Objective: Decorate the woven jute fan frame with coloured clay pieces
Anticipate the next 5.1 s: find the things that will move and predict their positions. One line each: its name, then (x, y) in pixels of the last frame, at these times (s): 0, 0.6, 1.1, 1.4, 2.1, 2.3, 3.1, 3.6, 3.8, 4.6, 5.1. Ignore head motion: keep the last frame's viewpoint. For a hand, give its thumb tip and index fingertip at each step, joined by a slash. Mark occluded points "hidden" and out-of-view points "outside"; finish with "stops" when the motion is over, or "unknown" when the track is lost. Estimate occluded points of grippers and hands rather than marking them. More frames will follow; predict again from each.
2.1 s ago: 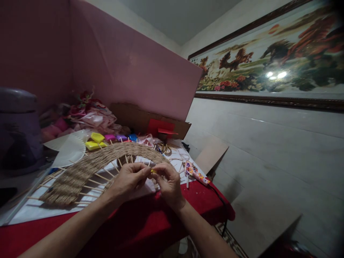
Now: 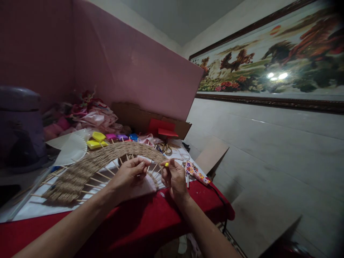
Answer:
small yellow clay ball: (167, 165) (164, 162) (165, 162) (180, 151) (172, 155) (172, 154) (168, 152) (166, 156) (163, 156) (163, 156) (159, 158)
yellow clay lump: (145, 169) (148, 167) (148, 169) (146, 169) (146, 169) (145, 168) (143, 166) (141, 165) (140, 166) stops
left hand: (151, 163)/(149, 163) (152, 167)/(153, 163) (154, 172)/(154, 166) (153, 170)/(152, 167) (152, 169)/(151, 167) (153, 168)/(151, 166) (151, 168)/(150, 166) (149, 168)/(149, 165) stops
right hand: (169, 159)/(163, 164) (167, 161)/(164, 164) (166, 162)/(167, 162) (182, 149)/(180, 149) (173, 152)/(171, 156) (173, 152)/(170, 154) (169, 150)/(169, 151) (165, 157)/(165, 155) (164, 157)/(162, 156) (163, 156)/(162, 154) (160, 158)/(159, 156)

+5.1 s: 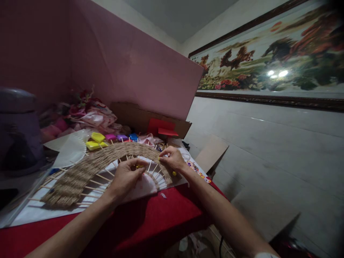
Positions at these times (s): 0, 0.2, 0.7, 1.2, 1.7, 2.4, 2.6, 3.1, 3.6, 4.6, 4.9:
right hand: (160, 158)/(159, 157) (160, 158)/(159, 156) (160, 158)/(160, 157) (160, 160)/(159, 159) (162, 159)/(159, 159) (166, 165)/(159, 161) (166, 165)/(158, 162) (167, 163)/(159, 160) (162, 160)/(161, 161) (163, 162)/(160, 160) (158, 159)/(161, 159)

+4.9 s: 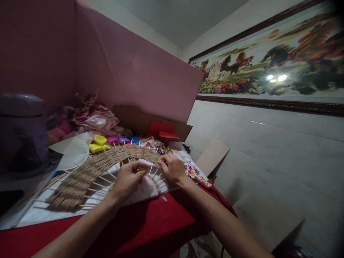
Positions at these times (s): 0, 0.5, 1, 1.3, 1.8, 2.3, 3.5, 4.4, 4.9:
left hand: (148, 171)/(149, 168) (148, 170)/(148, 168) (140, 166)/(143, 164) (142, 161)/(142, 163) (146, 166)/(149, 167) (161, 161)/(156, 161) (154, 162)/(159, 162) (158, 161)/(155, 163) (157, 162)/(159, 162)
right hand: (160, 162)/(162, 162) (160, 161)/(159, 162) (169, 147)/(169, 154) (171, 145)/(171, 153) (167, 154)/(169, 161) (165, 159)/(162, 159) (164, 160)/(160, 156) stops

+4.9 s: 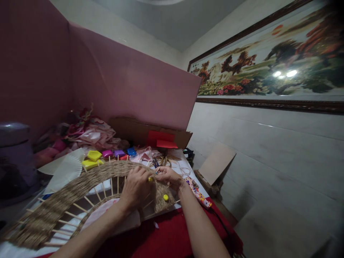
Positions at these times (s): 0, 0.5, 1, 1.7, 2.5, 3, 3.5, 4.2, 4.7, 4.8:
left hand: (150, 180)/(152, 179) (147, 178)/(151, 181) (148, 179)/(155, 180) (149, 176)/(148, 180) (147, 182)/(152, 180) (143, 183)/(152, 176) (128, 172)/(129, 170) (127, 176)/(127, 176) (134, 182)/(132, 182) (135, 184)/(130, 184)
right hand: (156, 179)/(154, 173) (156, 179)/(154, 173) (156, 180)/(154, 173) (156, 179)/(154, 173) (156, 179)/(154, 173) (156, 179)/(153, 173) (158, 168)/(159, 169) (132, 182)/(126, 180) (136, 186)/(131, 186) (134, 188)/(130, 189)

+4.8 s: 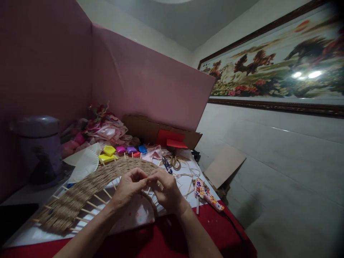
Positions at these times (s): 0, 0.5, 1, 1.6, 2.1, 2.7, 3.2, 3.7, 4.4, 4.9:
yellow clay lump: (148, 179) (142, 173) (141, 177) (146, 177) (151, 177) (146, 175) (147, 176) hidden hidden hidden
small yellow clay ball: hidden (160, 169) (163, 169) (157, 172) (154, 174) (161, 171) (165, 167) (161, 169) (159, 173) (169, 160)
left hand: (152, 180)/(147, 180) (143, 169)/(143, 170) (144, 168)/(148, 174) (148, 172)/(150, 173) (152, 176)/(152, 179) (146, 170)/(146, 177) (148, 173)/(149, 175) (150, 175)/(149, 174) (149, 174)/(148, 181) (143, 170)/(146, 175)
right hand: (150, 184)/(148, 184) (162, 169)/(165, 166) (164, 165)/(160, 172) (160, 171)/(157, 170) (153, 177)/(153, 173) (162, 168)/(161, 166) (165, 167)/(165, 163) (163, 167)/(160, 166) (158, 172)/(159, 173) (170, 155)/(166, 163)

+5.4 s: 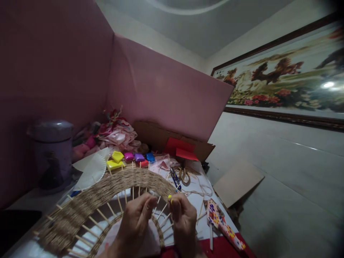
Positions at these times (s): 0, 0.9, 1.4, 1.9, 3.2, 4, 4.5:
yellow clay lump: hidden (158, 201) (145, 186) hidden hidden hidden hidden
small yellow clay ball: (170, 198) (170, 195) (176, 188) (174, 187) (162, 184) (165, 183) hidden
left hand: (155, 199)/(155, 213) (158, 205)/(163, 204) (153, 184)/(151, 179) (167, 181)/(169, 182) (163, 186)/(161, 184) (165, 183)/(166, 181) (168, 184)/(167, 184)
right hand: (173, 201)/(170, 208) (170, 197)/(169, 192) (175, 188)/(175, 185) (173, 189)/(174, 187) (176, 168)/(172, 182) (179, 170)/(169, 180) (177, 172)/(170, 179)

